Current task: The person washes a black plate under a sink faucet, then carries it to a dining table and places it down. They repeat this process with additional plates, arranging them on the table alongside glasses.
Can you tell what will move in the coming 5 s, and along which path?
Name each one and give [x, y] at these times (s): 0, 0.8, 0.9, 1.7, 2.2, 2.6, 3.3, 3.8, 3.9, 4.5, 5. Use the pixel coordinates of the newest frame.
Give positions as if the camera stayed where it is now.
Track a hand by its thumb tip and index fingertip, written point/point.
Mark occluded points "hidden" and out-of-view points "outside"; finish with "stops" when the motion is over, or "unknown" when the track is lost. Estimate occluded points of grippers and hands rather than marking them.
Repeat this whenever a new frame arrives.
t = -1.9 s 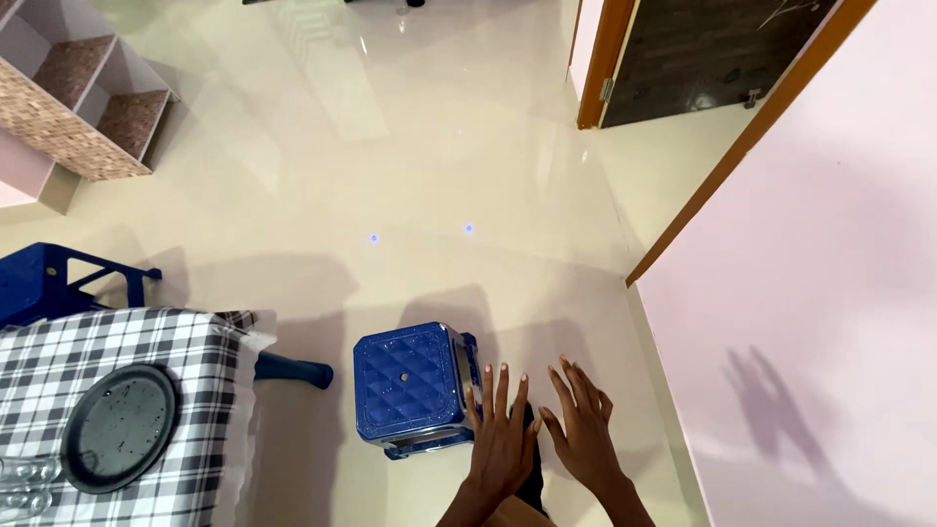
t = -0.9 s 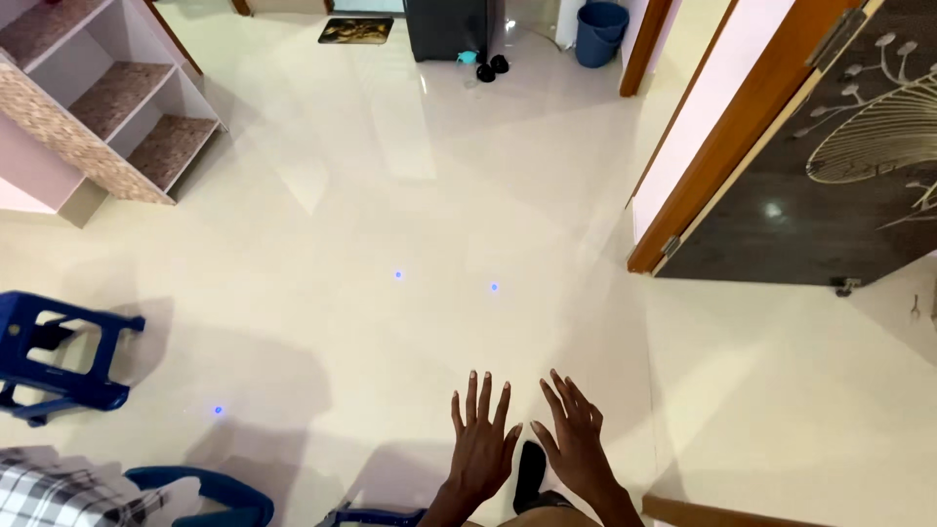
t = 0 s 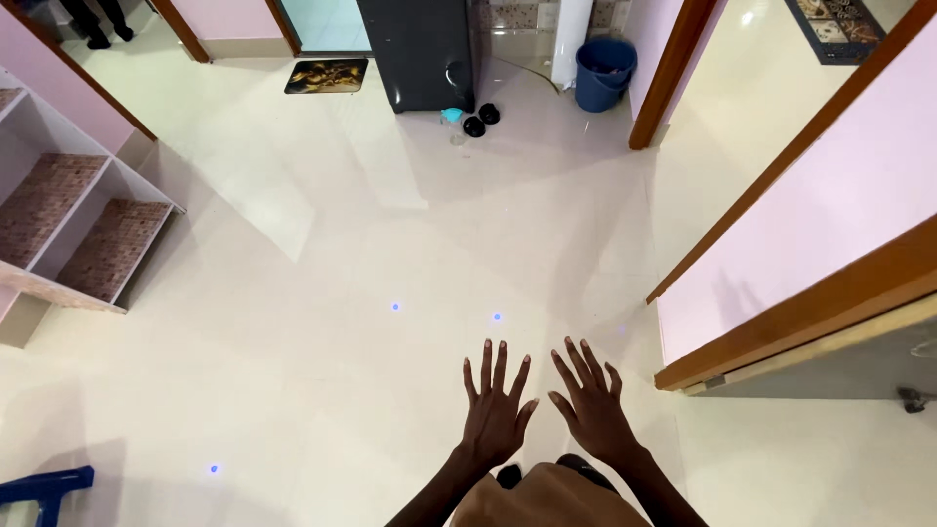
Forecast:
left hand: [536, 401]/[526, 357] [553, 184]/[542, 158] [550, 166]/[538, 142] [545, 52]/[537, 30] outside outside outside outside outside stops
right hand: [552, 397]/[554, 355] [560, 185]/[562, 157] [557, 166]/[559, 140] [548, 56]/[550, 37] outside outside outside outside outside outside outside

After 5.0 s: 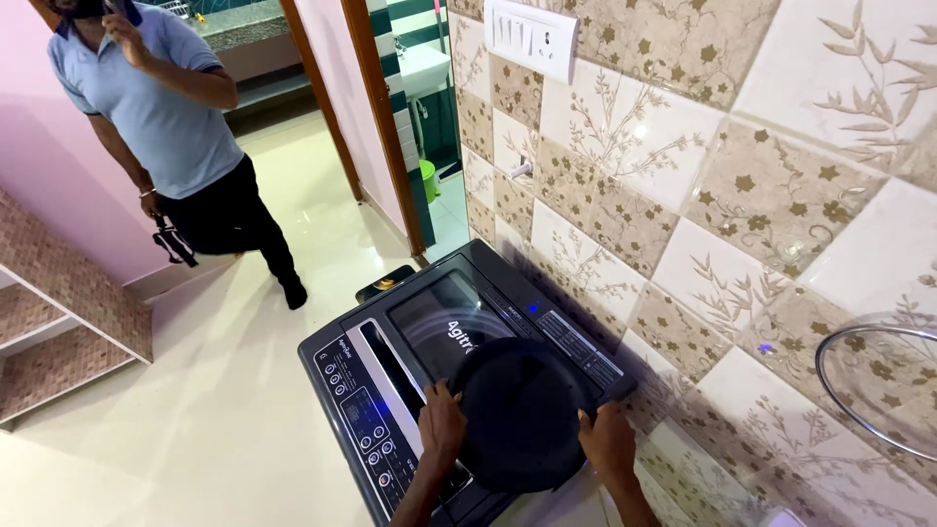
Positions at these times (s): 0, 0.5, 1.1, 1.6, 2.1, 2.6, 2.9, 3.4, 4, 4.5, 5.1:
black plate: [523, 414] [518, 416] [447, 492] outside outside outside outside outside outside outside outside
left hand: [457, 396]/[443, 385] [444, 395]/[436, 386] [358, 482]/[347, 470] outside outside outside outside outside outside outside outside
right hand: [579, 413]/[602, 413] [582, 411]/[603, 409] [531, 451]/[555, 439] outside/[462, 509] outside outside outside outside outside outside outside

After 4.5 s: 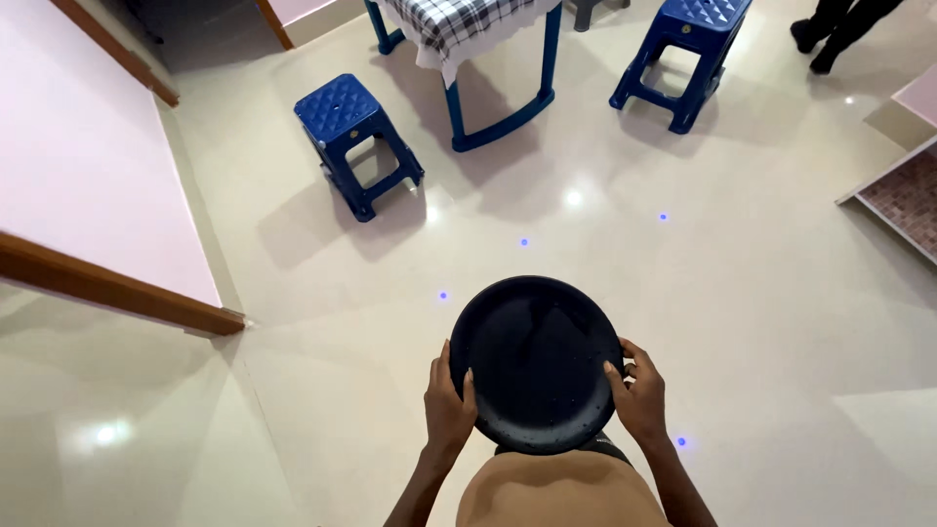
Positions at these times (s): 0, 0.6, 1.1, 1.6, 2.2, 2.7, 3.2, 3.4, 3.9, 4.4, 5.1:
black plate: [536, 365] [542, 207] [541, 115] [548, 42] outside outside outside [535, 4] [535, 14] [536, 19] outside
left hand: [467, 376]/[445, 346] [484, 214]/[471, 194] [491, 120]/[475, 101] [502, 43]/[491, 25] [524, 17]/[506, 9] [531, 22]/[512, 18] [522, 21]/[502, 18] [518, 24]/[498, 22] [524, 37]/[503, 38] [525, 38]/[504, 43] outside
right hand: [606, 369]/[619, 345] [600, 209]/[612, 193] [589, 110]/[602, 94] [589, 46]/[601, 33] outside outside outside outside outside outside outside

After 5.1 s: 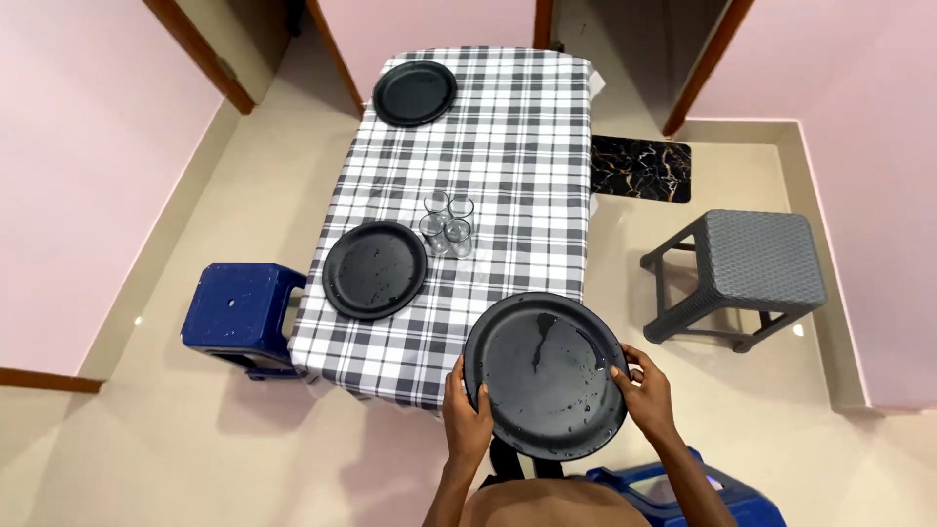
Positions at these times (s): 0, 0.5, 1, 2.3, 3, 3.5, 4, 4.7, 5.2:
black plate: [546, 375] [585, 354] [610, 359] [521, 342] [408, 317] [382, 277] [375, 268] [376, 272] [365, 273]
left hand: [482, 381]/[463, 352] [533, 354]/[520, 318] [570, 380]/[560, 350] [475, 388]/[472, 387] [370, 374]/[363, 365] [342, 314]/[333, 315] [348, 308]/[333, 310] [344, 309]/[327, 305] [344, 316]/[320, 315]
right hand: [609, 369]/[618, 344] [636, 372]/[658, 344] [653, 362]/[672, 342] [569, 300]/[568, 288] [447, 270]/[444, 262] [404, 233]/[402, 225] [388, 227]/[383, 216] [400, 236]/[397, 224] [383, 236]/[375, 223]

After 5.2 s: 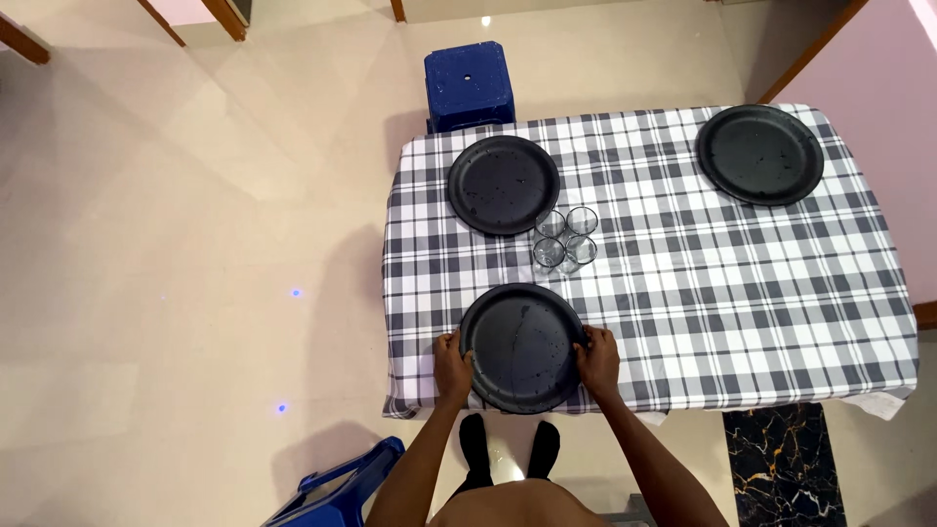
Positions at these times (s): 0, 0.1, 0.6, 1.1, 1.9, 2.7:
left hand: [469, 352]/[457, 328] [468, 352]/[455, 328] [469, 357]/[451, 334] [467, 353]/[450, 329] [469, 362]/[449, 337] [472, 368]/[453, 346]

